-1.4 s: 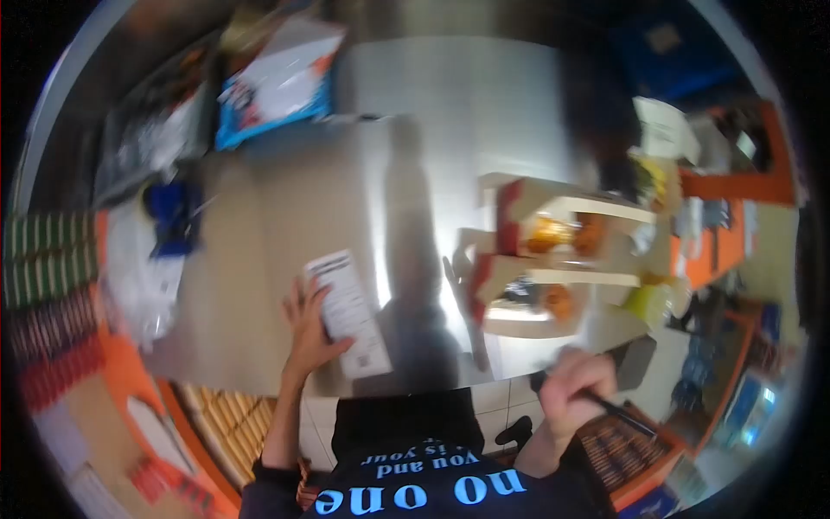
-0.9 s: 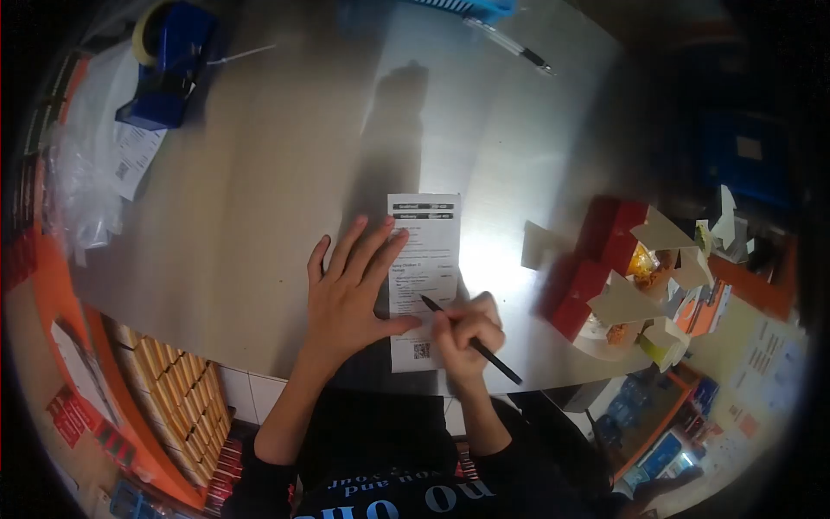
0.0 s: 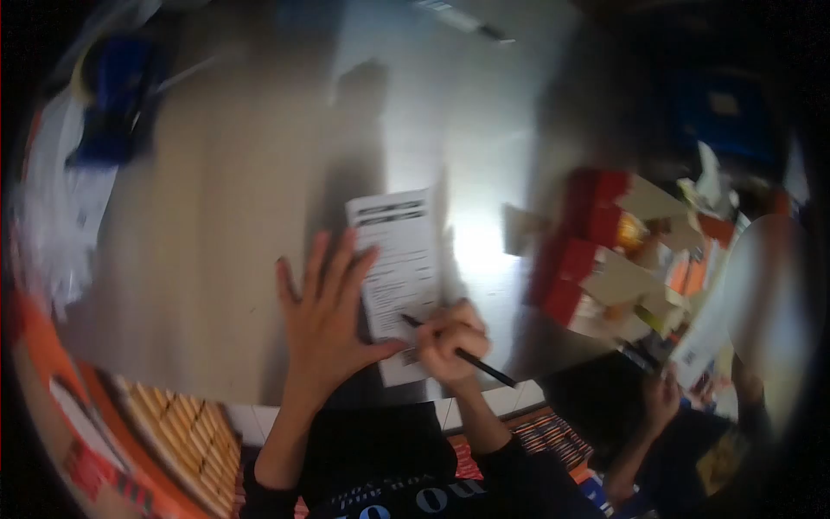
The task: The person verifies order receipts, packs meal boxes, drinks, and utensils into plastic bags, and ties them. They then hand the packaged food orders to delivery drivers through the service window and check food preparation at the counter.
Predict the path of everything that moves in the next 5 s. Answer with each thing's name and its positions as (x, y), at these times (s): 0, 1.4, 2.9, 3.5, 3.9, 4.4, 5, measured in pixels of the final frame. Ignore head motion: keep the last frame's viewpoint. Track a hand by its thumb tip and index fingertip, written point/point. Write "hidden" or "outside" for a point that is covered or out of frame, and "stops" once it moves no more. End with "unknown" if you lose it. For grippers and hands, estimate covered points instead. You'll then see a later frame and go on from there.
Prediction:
black pen: (459, 352) (439, 309) (690, 321) (693, 333) stops
right hand: (423, 323)/(442, 350) (419, 312)/(422, 287) (686, 332)/(693, 304) (686, 344)/(696, 318) unknown

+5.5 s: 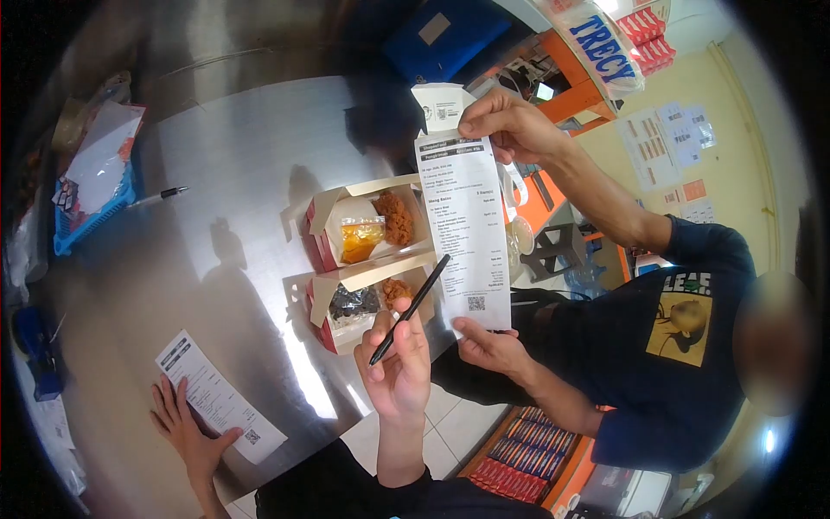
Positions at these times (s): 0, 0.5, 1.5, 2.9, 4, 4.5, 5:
black pen: (411, 309) (417, 298) (425, 288) (403, 263) (354, 362) outside outside
right hand: (410, 322)/(399, 295) (416, 310)/(405, 282) (418, 298)/(412, 268) (403, 274)/(393, 243) (334, 402)/(323, 378) unknown

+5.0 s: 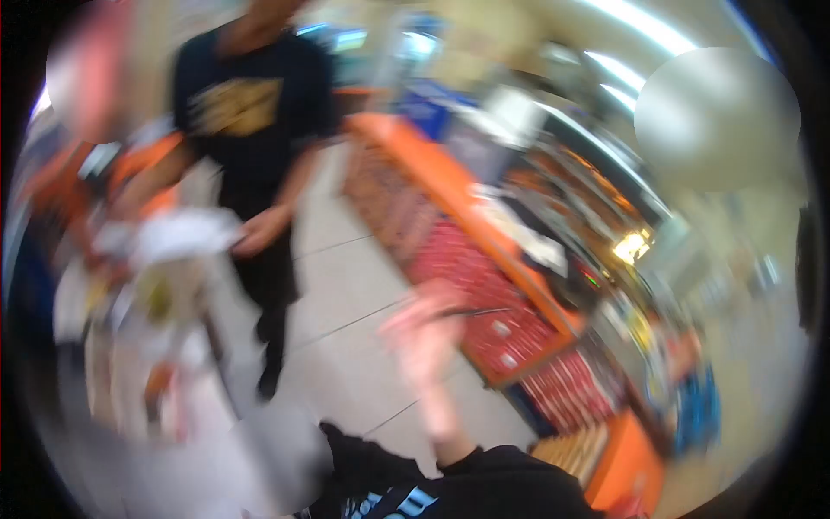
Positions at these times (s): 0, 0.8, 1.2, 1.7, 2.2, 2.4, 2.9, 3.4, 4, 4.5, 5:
black pen: (464, 311) (216, 485) (233, 496) (205, 481) (232, 505) (232, 505) (232, 505) (232, 505) (232, 505) (232, 505) (242, 499)
cream and red chicken meal box: (158, 389) (158, 389) (158, 389) (158, 389) (158, 389) (157, 396) (189, 415) (181, 433) (176, 426) (187, 418) (172, 503)
left hand: (247, 504)/(209, 518) (245, 511)/outside (246, 511)/outside (244, 512)/outside (239, 510)/outside (148, 434)/(116, 426) (187, 387)/(156, 376) (188, 401)/(154, 421) (205, 430)/(203, 440) (204, 426)/(176, 418) (247, 491)/(237, 503)
right hand: (412, 312)/(407, 314) (223, 507)/(222, 496) (236, 515)/(233, 505) (211, 500)/(204, 495) (174, 394)/(160, 384) (167, 361)/(148, 359) (182, 375)/(177, 376) (167, 407)/(146, 399) (199, 436)/(192, 433) (193, 384)/(176, 403) (180, 495)/outside

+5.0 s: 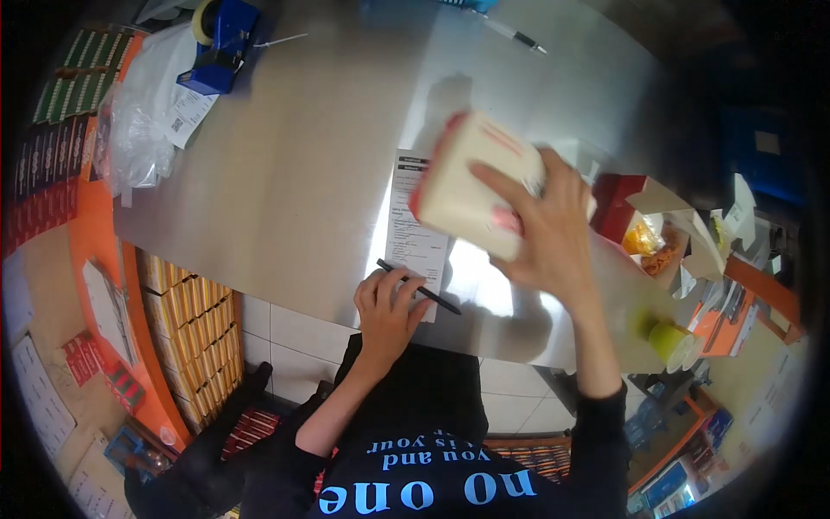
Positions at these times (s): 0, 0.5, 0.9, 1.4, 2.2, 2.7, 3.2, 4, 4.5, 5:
black pen: (419, 287) (414, 283) (443, 235) stops
cream and red chicken meal box: (495, 188) (481, 172) stops
cream and red chicken meal box: (648, 227) (648, 227) (648, 227) (648, 227) (572, 279) (584, 271) (594, 281) (588, 283) (600, 284) hidden
left hand: (423, 299)/(420, 276) (427, 298)/(408, 285) (424, 297)/(403, 285) (450, 317)/(445, 295) (628, 321)/(641, 279) (625, 310)/(638, 282) (567, 347)/(528, 304) (581, 325)/(617, 290) (501, 427)/(535, 400) unknown
right hand: (497, 237)/(480, 165) (445, 296)/(449, 283) (462, 253)/(475, 239) (632, 309)/(645, 309) (625, 303)/(624, 292) (660, 304)/(659, 288) (542, 298)/(546, 262) (617, 332)/(624, 296) (613, 263)/(633, 234) (138, 115)/(143, 112)

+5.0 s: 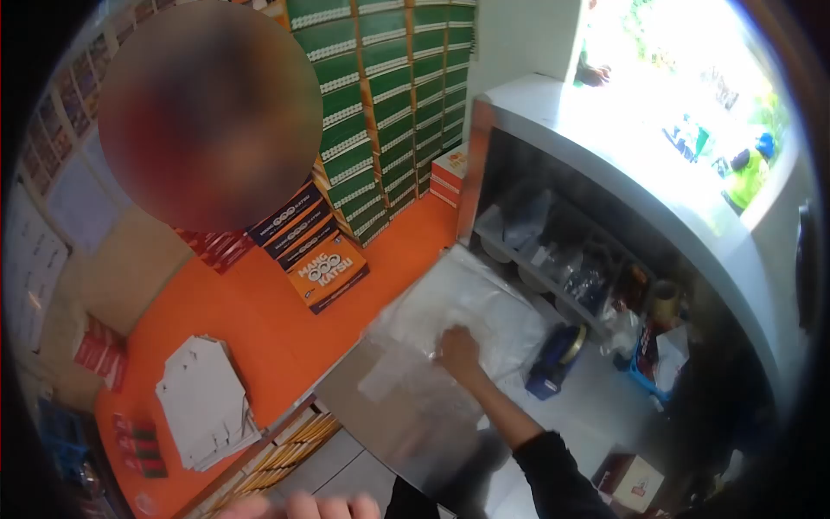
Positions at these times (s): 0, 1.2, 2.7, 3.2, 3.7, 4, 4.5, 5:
clear plastic carrier bag: (434, 335) outside outside outside outside outside outside outside
left hand: outside/(246, 483) outside outside outside outside outside outside unknown
right hand: (441, 334)/(446, 335) outside outside outside outside outside/(661, 509) unknown

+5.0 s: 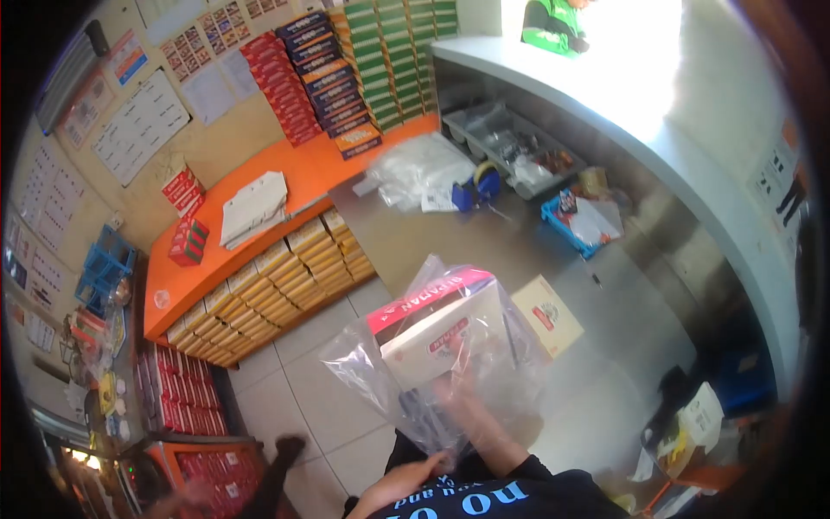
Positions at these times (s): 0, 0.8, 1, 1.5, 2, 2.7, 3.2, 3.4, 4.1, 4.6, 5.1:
cream and red chicken meal box: (549, 317) (549, 317) (549, 317) (549, 317) (466, 113) (430, 251) stops
cream and red chicken meal box: (438, 327) (434, 264) (432, 262) (432, 262) (432, 262) hidden hidden hidden hidden hidden hidden
clear plastic carrier bag: (428, 370) (424, 307) (417, 273) (435, 246) (417, 242) (440, 283) (437, 274) stops
small clear plastic bag: hidden hidden hidden hidden hidden (530, 177) (530, 177) (529, 172) (532, 169) (547, 161) (386, 190)
left hand: (427, 473)/(436, 455) (388, 286)/(399, 288) (385, 242)/(366, 210) (394, 172)/(396, 175) (385, 180)/(396, 158) (408, 256)/(426, 239) (398, 120)/(409, 107) (468, 137)/(476, 132) (534, 162)/(539, 155) (534, 181)/(539, 164) (392, 161)/(409, 147)
right hand: (434, 359)/(443, 340) (426, 278)/(439, 278) (400, 238)/(416, 227) (525, 308)/(544, 264) (461, 145)/(486, 92) (458, 262)/(465, 261) (526, 156)/(529, 150) (540, 170)/(544, 170) (541, 148)/(551, 151) (553, 113)/(552, 126) (401, 186)/(412, 181)

